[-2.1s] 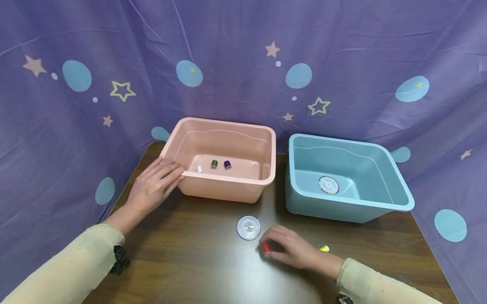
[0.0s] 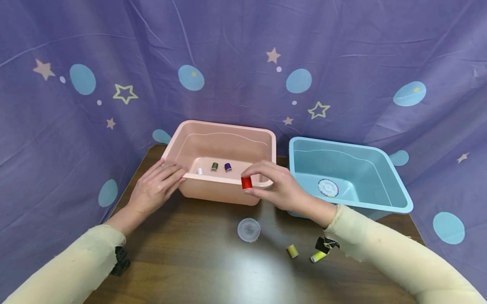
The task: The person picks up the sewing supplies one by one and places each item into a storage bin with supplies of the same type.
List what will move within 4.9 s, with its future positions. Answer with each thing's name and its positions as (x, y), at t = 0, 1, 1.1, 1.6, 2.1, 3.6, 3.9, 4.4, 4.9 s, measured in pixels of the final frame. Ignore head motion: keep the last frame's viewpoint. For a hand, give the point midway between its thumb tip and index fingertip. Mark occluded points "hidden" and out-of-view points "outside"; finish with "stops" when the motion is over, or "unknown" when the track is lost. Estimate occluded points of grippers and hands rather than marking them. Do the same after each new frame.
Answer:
red thread spool: (247, 182) (226, 148) (225, 145) (223, 138) (214, 135) (218, 154) (218, 170) stops
right hand: (239, 184) (218, 150) (217, 148) (214, 140) (205, 138) (208, 144) (210, 144) (214, 144) (227, 152)

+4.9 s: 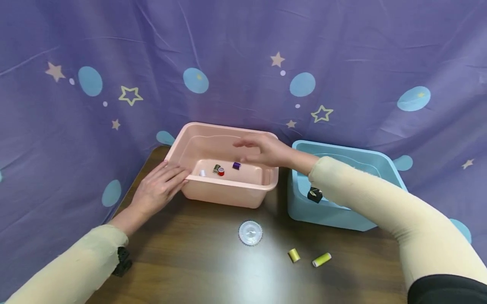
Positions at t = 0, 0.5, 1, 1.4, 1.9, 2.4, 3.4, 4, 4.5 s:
right hand: (231, 154) (247, 164) (261, 170) (262, 174) (266, 180) (268, 193) (270, 224) (278, 232) (283, 239)

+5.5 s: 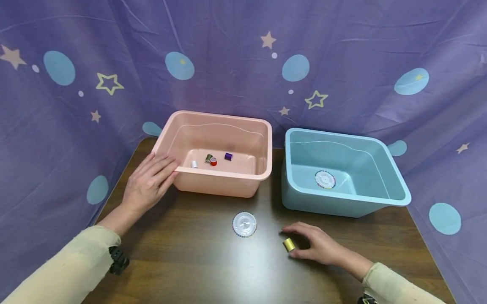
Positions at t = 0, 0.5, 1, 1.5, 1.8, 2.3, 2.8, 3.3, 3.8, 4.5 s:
short yellow thread spool: (289, 244) (288, 243) (289, 241) (286, 237) (283, 235) (279, 231) (274, 224) (270, 212) (266, 197) (260, 173)
right hand: (281, 242) (281, 243) (281, 241) (279, 236) (277, 234) (272, 231) (267, 224) (262, 213) (260, 198) (254, 174)

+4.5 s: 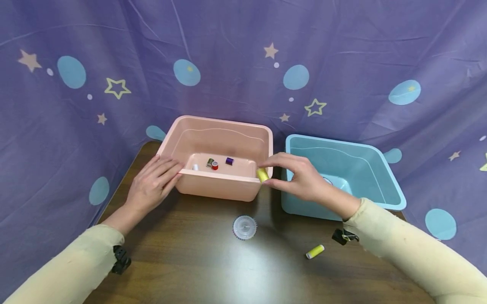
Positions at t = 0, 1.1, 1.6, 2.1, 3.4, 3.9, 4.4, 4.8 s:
short yellow thread spool: (263, 174) (239, 148) (228, 141) (226, 141) (223, 146) (226, 173) stops
right hand: (256, 176) (233, 149) (222, 142) (218, 141) (215, 147) (216, 149) (220, 150) (229, 152)

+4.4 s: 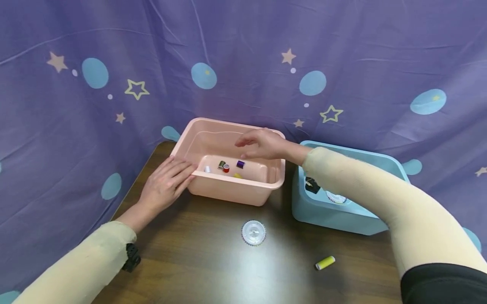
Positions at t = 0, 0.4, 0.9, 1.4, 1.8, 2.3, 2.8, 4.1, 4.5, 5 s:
right hand: (233, 153) (242, 155) (259, 159) (274, 167) (282, 173) (290, 185) (294, 199) (301, 231) (308, 237) (314, 244)

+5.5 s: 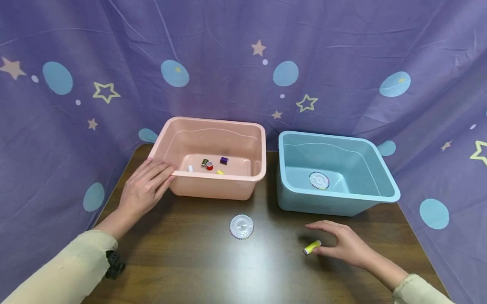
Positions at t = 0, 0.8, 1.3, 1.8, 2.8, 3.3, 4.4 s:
long yellow thread spool: (312, 247) (312, 247) (312, 247) (313, 248) (305, 237) (299, 227) (291, 202)
right hand: (304, 239) (307, 245) (304, 245) (303, 248) (296, 238) (290, 229) (284, 203)

